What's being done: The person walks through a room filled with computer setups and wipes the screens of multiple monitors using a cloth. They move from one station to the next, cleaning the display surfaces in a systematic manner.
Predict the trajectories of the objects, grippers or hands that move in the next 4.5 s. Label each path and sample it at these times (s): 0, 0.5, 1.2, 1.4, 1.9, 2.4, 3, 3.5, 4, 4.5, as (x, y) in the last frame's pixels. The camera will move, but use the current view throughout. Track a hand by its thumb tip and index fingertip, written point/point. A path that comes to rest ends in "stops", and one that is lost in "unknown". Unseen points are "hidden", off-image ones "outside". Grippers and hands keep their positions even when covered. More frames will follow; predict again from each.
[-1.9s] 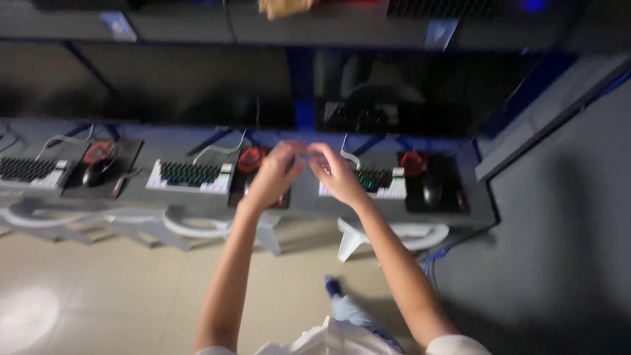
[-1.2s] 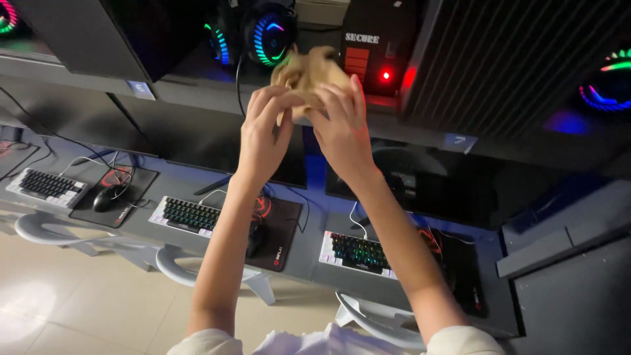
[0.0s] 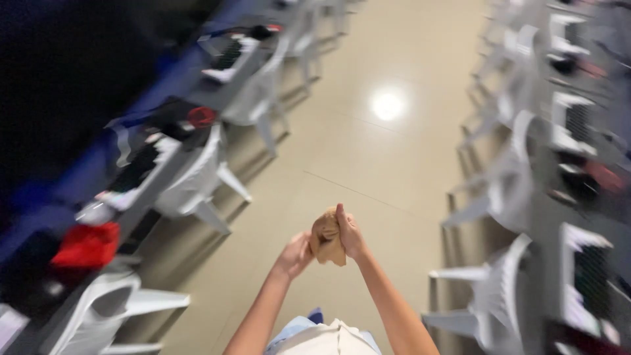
tan cleaning cloth: (328, 238) (187, 253) (160, 252) (167, 270) (135, 261) (63, 282) (36, 302) (47, 309) (38, 305) (24, 295)
spray bottle with black nozzle: (96, 211) (96, 211) (96, 211) (79, 184) (71, 178) (99, 243) (136, 264) (138, 261) (156, 263) (149, 263)
left hand: (308, 228)/(319, 225) (192, 251)/(182, 245) (159, 261)/(154, 264) (161, 259)/(162, 261) (139, 265)/(127, 260) (26, 292)/(57, 266) (14, 296)/(26, 279) (40, 310)/(54, 288) (21, 305)/(37, 292) (17, 303)/(19, 278)
right hand: (342, 205)/(324, 220) (204, 241)/(202, 230) (135, 192)/(128, 175) (114, 192)/(101, 167) (100, 176)/(106, 166) (136, 246)/(115, 248) (158, 265)/(152, 268) (159, 260)/(150, 261) (169, 267)/(163, 270) (168, 264)/(161, 265)

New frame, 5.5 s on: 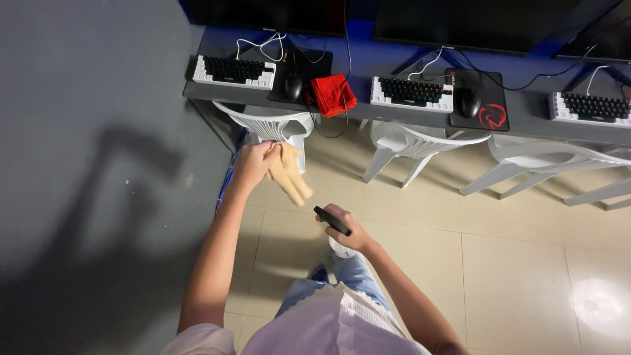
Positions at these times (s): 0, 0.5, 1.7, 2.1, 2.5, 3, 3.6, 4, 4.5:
tan cleaning cloth: (289, 173) (281, 184) (306, 186) (322, 190) (336, 186) (357, 155) (355, 147) (341, 159) (327, 185)
spray bottle with black nozzle: (341, 241) (347, 243) (358, 241) (360, 218) (365, 168) (371, 92) (372, 99) stops
left hand: (279, 147)/(270, 152) (287, 147)/(282, 155) (301, 157)/(308, 157) (320, 165)/(326, 167) (335, 157)/(331, 163) (351, 133)/(352, 134) (353, 137)/(352, 130) (322, 139)/(331, 133) (329, 173)/(338, 172)
right hand: (331, 231)/(320, 219) (332, 225)/(330, 220) (344, 225)/(343, 221) (344, 212)/(347, 196) (347, 167)/(367, 144) (349, 100)/(371, 75) (367, 125)/(374, 114) (348, 174)/(346, 166) (329, 170)/(326, 174)

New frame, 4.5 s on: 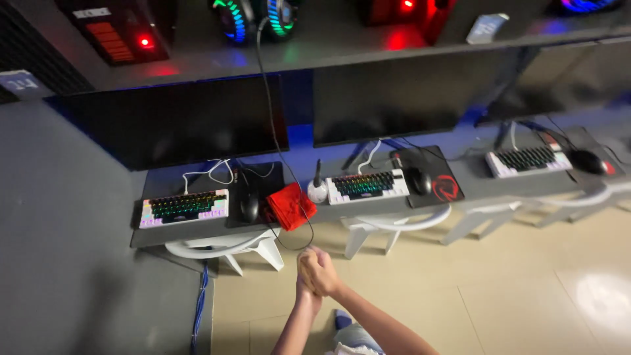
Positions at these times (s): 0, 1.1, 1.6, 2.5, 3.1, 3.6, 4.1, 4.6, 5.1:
tan cleaning cloth: (307, 270) (363, 292) (403, 309) outside outside outside outside outside (422, 350)
left hand: (305, 256)/(314, 252) (350, 270)/(350, 273) (395, 291)/(393, 281) (409, 353)/(409, 350) (426, 354)/(423, 353) outside outside (418, 341)/(422, 332) (423, 345)/(427, 324)
right hand: (304, 256)/(302, 261) (376, 286)/(372, 270) (421, 308)/(424, 299) outside outside outside outside outside/(430, 349) outside/(457, 335)

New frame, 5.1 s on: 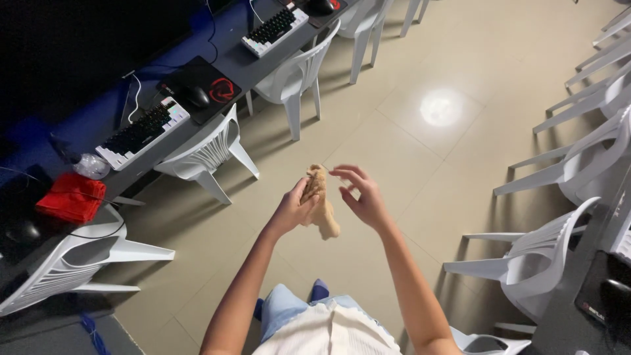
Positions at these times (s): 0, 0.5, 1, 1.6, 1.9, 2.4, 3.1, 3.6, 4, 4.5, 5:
tan cleaning cloth: (319, 201) (309, 197) (314, 197) (350, 177) (389, 143) (417, 118) (442, 121) (489, 83) (498, 52) (484, 41) (478, 9)
left hand: (318, 196)/(315, 180) (292, 195)/(294, 184) (288, 191)/(295, 174) (330, 164)/(330, 161) (376, 127)/(370, 111) (407, 107)/(411, 90) (434, 108)/(441, 101) (489, 64)/(487, 61) (505, 48)/(503, 45) (501, 44)/(495, 44) (492, 8)/(491, 8)
right hand: (345, 187)/(333, 170) (333, 198)/(331, 195) (347, 180)/(345, 172) (380, 164)/(378, 159) (408, 139)/(426, 129) (435, 123)/(444, 109) (460, 133)/(461, 124) (506, 99)/(507, 94) (505, 70)/(497, 71) (496, 60)/(483, 56) (496, 14)/(481, 12)

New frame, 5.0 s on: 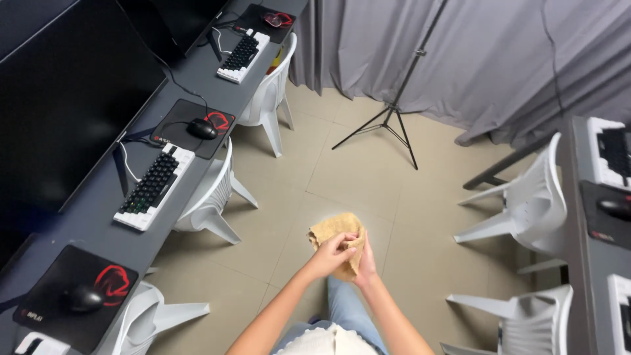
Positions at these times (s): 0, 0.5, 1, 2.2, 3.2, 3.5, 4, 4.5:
tan cleaning cloth: (338, 238) (320, 170) (280, 122) (191, 63) hidden hidden (187, 70) (159, 99)
left hand: (354, 250)/(355, 240) (299, 173)/(303, 173) (255, 127)/(259, 128) (154, 97)/(151, 98) (135, 111)/(136, 109) (137, 111)/(139, 110) (130, 118)/(123, 123) (124, 116)/(126, 114)
right hand: (367, 232)/(346, 233) (339, 154)/(316, 157) (294, 105)/(276, 113) (196, 50)/(184, 53) (183, 47)/(169, 49) (189, 41)/(176, 40) (187, 60)/(178, 62) (166, 88)/(155, 91)

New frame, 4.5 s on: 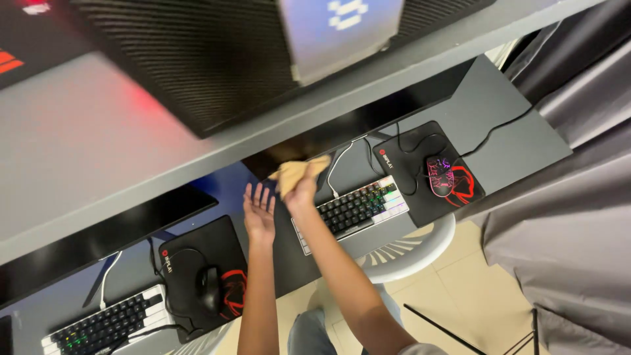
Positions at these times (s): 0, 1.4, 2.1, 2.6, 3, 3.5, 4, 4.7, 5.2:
tan cleaning cloth: (297, 174) (274, 98) (268, 19) (354, 14) (401, 11) (445, 8) (413, 84) (417, 95) (402, 91)
left hand: (244, 196)/(250, 184) (224, 155)/(217, 132) (273, 46)/(235, 15) (302, 36)/(290, 7) (397, 1)/outside outside (399, 108)/(398, 94) (292, 150)/(283, 148) (287, 155)/(279, 154)
right hand: (312, 164)/(298, 158) (232, 122)/(223, 98) (268, 21)/(269, 6) (297, 37)/(298, 24) outside outside (424, 71)/(421, 64) (413, 93)/(429, 74) (403, 84)/(418, 64)

